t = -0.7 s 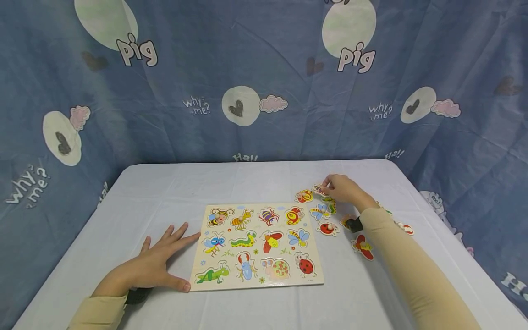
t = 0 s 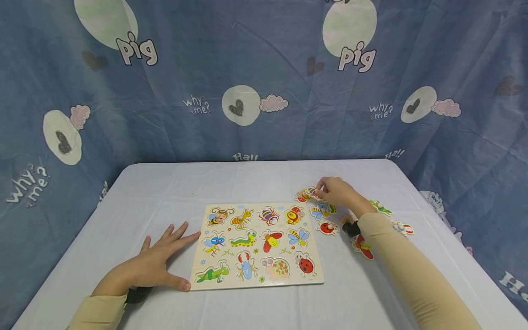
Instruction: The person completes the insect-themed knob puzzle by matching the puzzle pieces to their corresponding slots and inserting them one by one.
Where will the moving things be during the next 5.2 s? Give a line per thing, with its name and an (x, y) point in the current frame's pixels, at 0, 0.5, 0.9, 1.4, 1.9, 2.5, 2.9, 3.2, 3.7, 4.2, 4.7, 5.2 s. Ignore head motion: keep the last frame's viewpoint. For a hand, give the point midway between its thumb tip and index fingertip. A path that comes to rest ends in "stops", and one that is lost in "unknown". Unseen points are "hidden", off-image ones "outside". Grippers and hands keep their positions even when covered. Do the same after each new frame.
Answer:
striped spider puzzle piece: (316, 193) (311, 196) (307, 197) (302, 199) (295, 201) (287, 204) (280, 208) (275, 210) (271, 213) stops
right hand: (308, 192) (305, 195) (302, 196) (297, 198) (291, 199) (281, 203) (275, 206) (271, 208) (266, 210) (263, 213) stops

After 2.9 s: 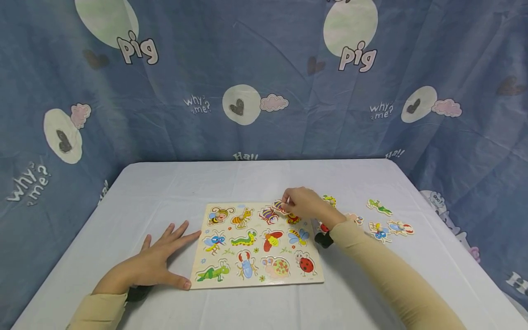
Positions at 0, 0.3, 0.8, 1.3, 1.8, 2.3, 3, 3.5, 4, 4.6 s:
striped spider puzzle piece: (280, 207) (275, 209) (271, 212) stops
right hand: (276, 205) (271, 208) (266, 209) (264, 213) (263, 214) (262, 216) (263, 215) (268, 208) (283, 193) (294, 190)

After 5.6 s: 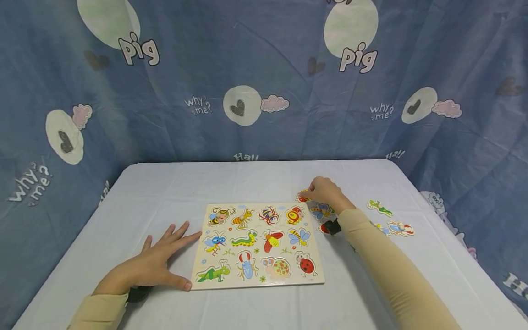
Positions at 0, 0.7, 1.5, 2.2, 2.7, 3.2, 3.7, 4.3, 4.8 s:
yellow and red butterfly puzzle piece: (304, 196) (304, 194) (301, 192) (300, 193) (300, 194) (299, 193) (298, 193) (297, 200) (294, 209)
right hand: (298, 196) (298, 195) (298, 194) (296, 195) (296, 197) (295, 196) (295, 195) (294, 202) (289, 209)

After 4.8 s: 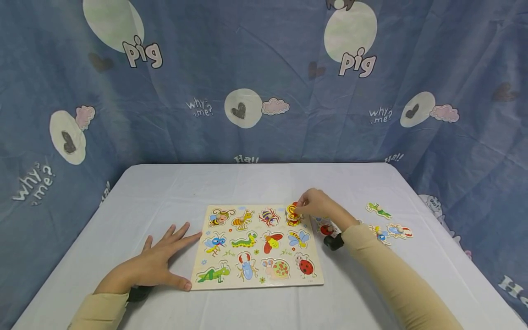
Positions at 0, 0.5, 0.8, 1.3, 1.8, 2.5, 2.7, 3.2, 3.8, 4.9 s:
right hand: (289, 211) (287, 216) (288, 216) (288, 217) (288, 217) (288, 216) (288, 215) (304, 203) (327, 205) (369, 220)

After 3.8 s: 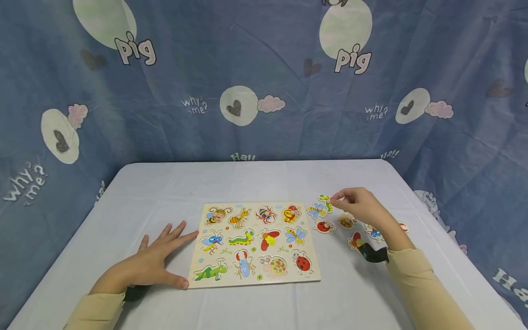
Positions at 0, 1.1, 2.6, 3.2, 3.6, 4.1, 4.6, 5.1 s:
right hand: (323, 202) (365, 217) (368, 233) stops

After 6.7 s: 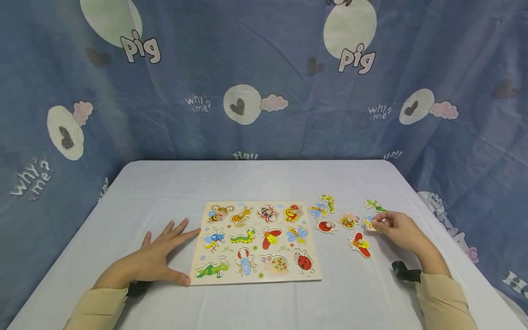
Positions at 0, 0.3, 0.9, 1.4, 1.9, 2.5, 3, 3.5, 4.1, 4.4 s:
blue mosquito puzzle piece: (370, 224) (366, 219) (343, 211) (322, 208) (304, 206) (282, 208) (260, 213) (240, 220) (225, 228) (220, 231)
right hand: (363, 224) (359, 220) (336, 211) (317, 207) (299, 204) (276, 208) (254, 213) (235, 219) (221, 226) (216, 229)

